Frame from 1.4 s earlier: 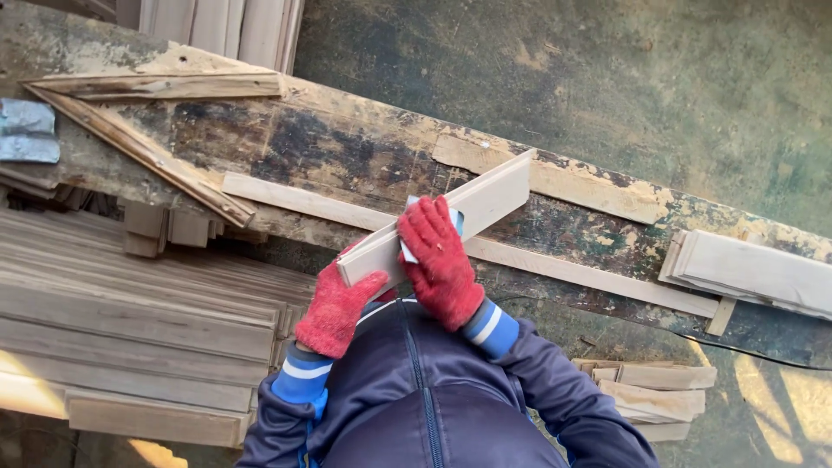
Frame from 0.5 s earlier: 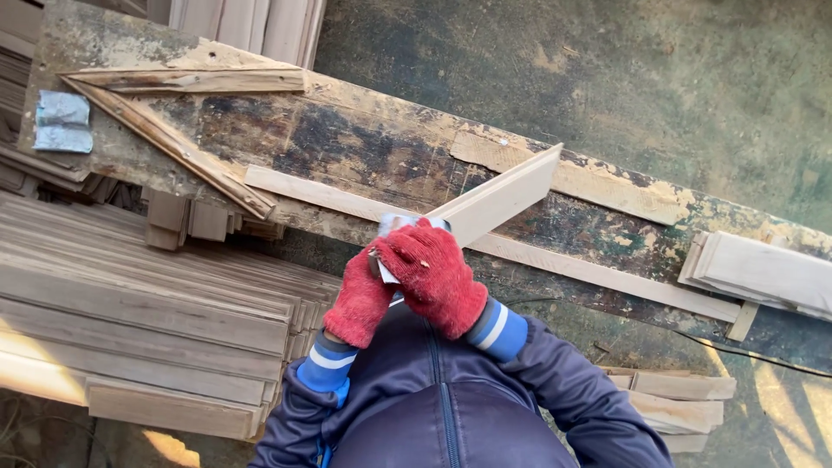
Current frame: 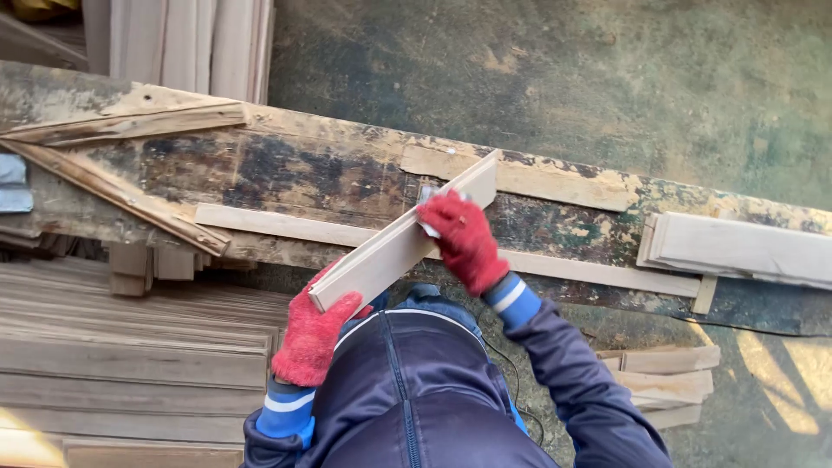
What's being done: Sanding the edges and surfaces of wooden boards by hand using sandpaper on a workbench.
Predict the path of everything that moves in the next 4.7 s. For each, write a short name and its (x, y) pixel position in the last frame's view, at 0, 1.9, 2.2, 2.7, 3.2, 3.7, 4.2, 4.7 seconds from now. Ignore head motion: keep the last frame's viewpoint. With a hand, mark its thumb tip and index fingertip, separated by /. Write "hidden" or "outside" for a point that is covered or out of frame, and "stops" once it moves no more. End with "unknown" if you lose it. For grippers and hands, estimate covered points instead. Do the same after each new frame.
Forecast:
pale wooden boards: (406, 238) (418, 239) (384, 251) (313, 319) outside outside outside outside
folded blue-white sandpaper: (434, 208) (547, 167) (557, 228) (533, 283) stops
left hand: (365, 293)/(345, 259) (351, 296)/(330, 266) (298, 314)/(287, 291) (205, 381)/(246, 325) (263, 430)/(250, 415) (261, 448)/(251, 444) (268, 430)/(257, 432) (282, 430)/(256, 427)
right hand: (427, 219)/(424, 204) (529, 172)/(532, 166) (525, 261)/(561, 209) (489, 274)/(475, 249) (314, 418)/(314, 380) (439, 404)/(443, 382) (505, 423)/(511, 405) (482, 424)/(488, 407)

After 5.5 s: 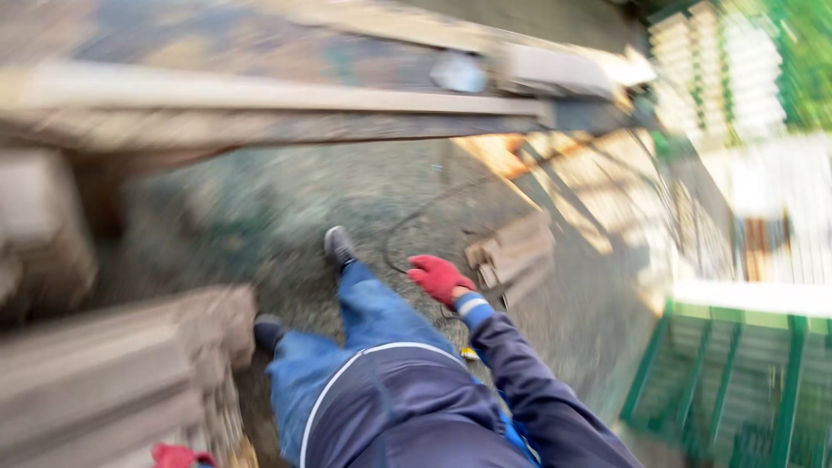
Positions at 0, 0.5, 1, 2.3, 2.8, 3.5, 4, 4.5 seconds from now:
folded blue-white sandpaper: (459, 73) (459, 73) (459, 73) (459, 73) (427, 135) (442, 130) (337, 130) (327, 130)
pale wooden boards with a chipped edge: (556, 70) (556, 70) (548, 106) (356, 159) (271, 201) (290, 170) (287, 145) (284, 142)
right hand: (411, 276)/(413, 265) (516, 231)/(517, 220) (558, 123)/(568, 127) (434, 149)/(434, 136) (402, 146)/(435, 131) (428, 151)/(433, 133) (336, 147)/(350, 142) (312, 181)/(307, 155)

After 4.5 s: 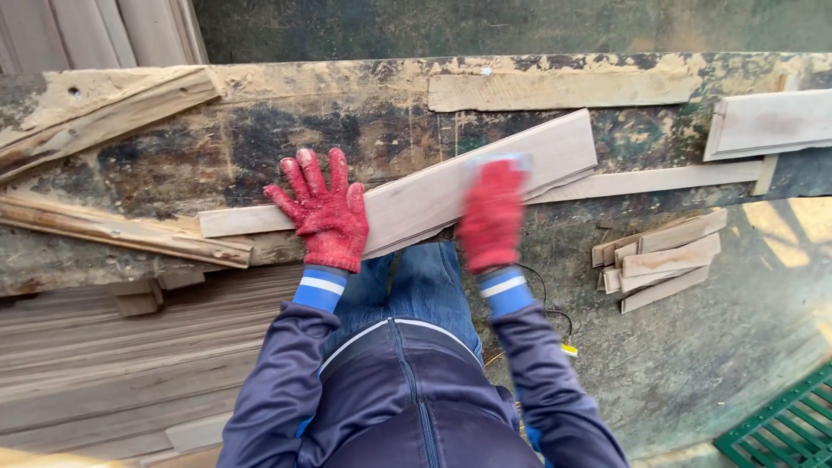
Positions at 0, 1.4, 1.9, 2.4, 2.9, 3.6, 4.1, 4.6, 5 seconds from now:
folded blue-white sandpaper: (501, 166) (553, 144) (523, 141) (490, 174) (434, 195) (530, 133) (549, 149) (540, 152) (374, 187)
pale wooden boards with a chipped edge: (449, 189) (441, 203) (439, 200) (442, 203) (440, 199) (439, 204) (433, 208) (401, 208) (389, 210)
left hand: (362, 185)/(335, 154) (374, 178)/(340, 149) (374, 178)/(340, 150) (373, 178)/(338, 149) (371, 181)/(337, 152) (370, 180)/(335, 152) (368, 181)/(333, 151) (326, 203)/(278, 213) (314, 204)/(273, 217)
right hand: (460, 194)/(467, 166) (501, 179)/(513, 146) (477, 182)/(483, 151) (466, 223)/(468, 195) (418, 247)/(417, 214) (500, 173)/(503, 143) (516, 194)/(517, 167) (505, 226)/(491, 189) (390, 284)/(365, 229)

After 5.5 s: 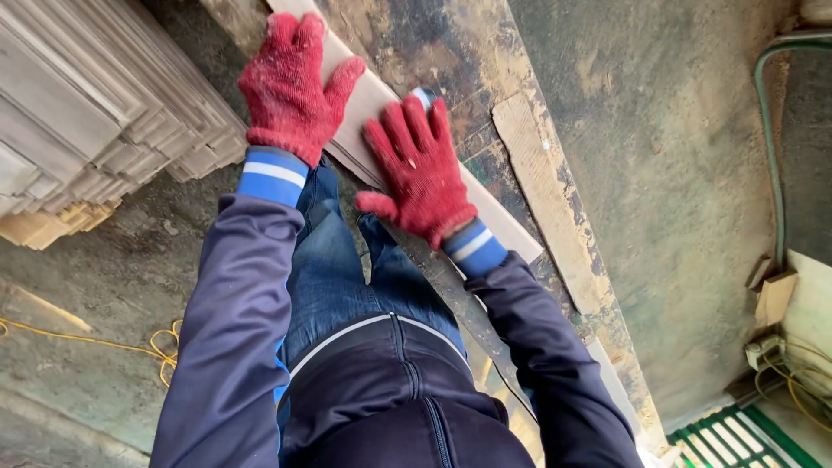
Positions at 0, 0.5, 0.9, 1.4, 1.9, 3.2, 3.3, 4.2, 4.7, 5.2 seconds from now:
folded blue-white sandpaper: (421, 101) (473, 182) (503, 238) (481, 197) (487, 161) (508, 230) (498, 200) (440, 64) (525, 261) (550, 206)
pale wooden boards with a chipped edge: (406, 149) (390, 148) (398, 152) (403, 145) (394, 126) (404, 156) (413, 157) (453, 181) (494, 221) (555, 277)
left hand: (356, 61)/(319, 22) (351, 54)/(317, 18) (354, 43)/(318, 6) (342, 32)/outside (338, 31)/outside (360, 36)/outside (352, 55)/outside (344, 85)/(355, 25) (506, 85)/(529, 106) (553, 77)/(579, 137)
right hand: (360, 210)/(375, 134) (407, 262)/(424, 200) (443, 299)/(455, 247) (423, 264)/(438, 207) (422, 237)/(448, 177) (432, 274)/(462, 225) (417, 256)/(446, 199) (363, 104)/(402, 59) (505, 260)/(537, 253) (418, 243)/(517, 192)

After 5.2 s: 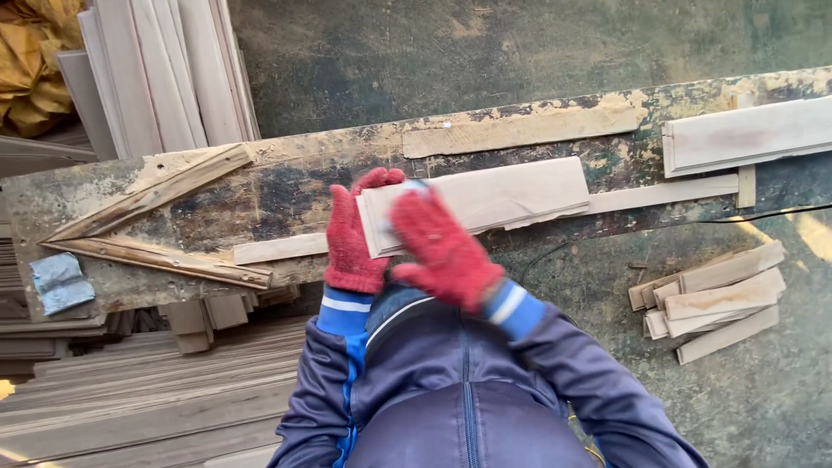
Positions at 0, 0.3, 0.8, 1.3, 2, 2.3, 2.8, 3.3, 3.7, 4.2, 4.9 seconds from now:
folded blue-white sandpaper: (413, 194) (430, 198) (396, 204) (376, 187) (505, 177) (377, 186) (451, 163) (446, 193) (448, 192) (402, 194) (526, 175)
left hand: (326, 187)/(375, 170) (324, 190)/(380, 170) (325, 197)/(382, 175) (311, 200)/(372, 172) (294, 201)/(359, 168) (302, 200)/(364, 166) (306, 199)/(369, 167) (321, 182)/(381, 161) (318, 177)/(380, 158) (314, 188)/(379, 162) (310, 190)/(373, 166)
right hand: (390, 277)/(391, 212) (390, 286)/(400, 215) (368, 292)/(371, 215) (344, 273)/(349, 201) (458, 207)/(477, 166) (352, 268)/(355, 197) (419, 215)/(426, 166) (414, 277)/(424, 209) (415, 277)/(428, 206) (377, 307)/(376, 221) (492, 215)/(501, 176)

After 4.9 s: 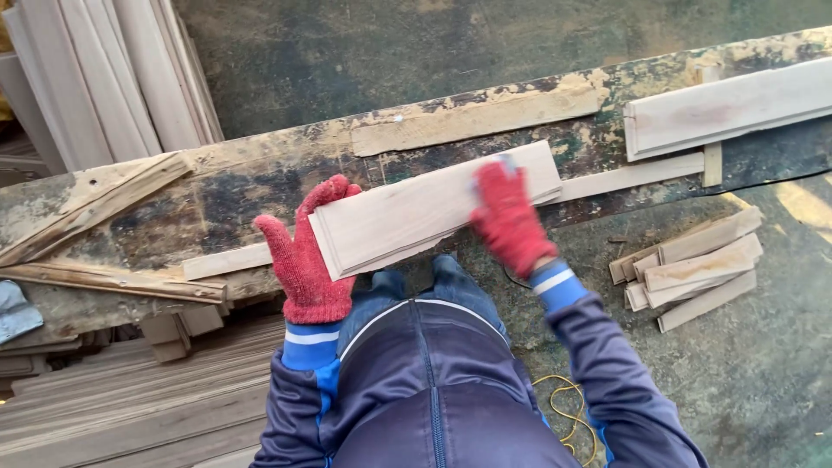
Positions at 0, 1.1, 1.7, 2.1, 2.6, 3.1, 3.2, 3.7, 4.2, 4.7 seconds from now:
folded blue-white sandpaper: (501, 169) (518, 171) (558, 148) (471, 165) (347, 190) (530, 152) (450, 166) (510, 175) (570, 182) (471, 196)
pale wooden boards with a chipped edge: (435, 208) (440, 207) (436, 209) (446, 209) (457, 203) (429, 209) (432, 205) (432, 204) (429, 212) (466, 145)
left hand: (255, 217)/(325, 181) (339, 228)/(324, 200) (350, 231)/(328, 203) (348, 233)/(327, 205) (275, 222)/(329, 189) (271, 218)/(320, 191) (279, 213)/(317, 189) (304, 207)/(312, 186) (325, 222)/(325, 208) (394, 250)/(372, 222)
right hand: (466, 216)/(474, 171) (479, 215)/(493, 176) (509, 174)/(525, 144) (443, 209)/(447, 169) (332, 284)/(328, 214) (480, 186)/(499, 150) (409, 237)/(423, 179) (455, 225)/(476, 180) (552, 207)/(559, 178) (510, 198)/(489, 179)

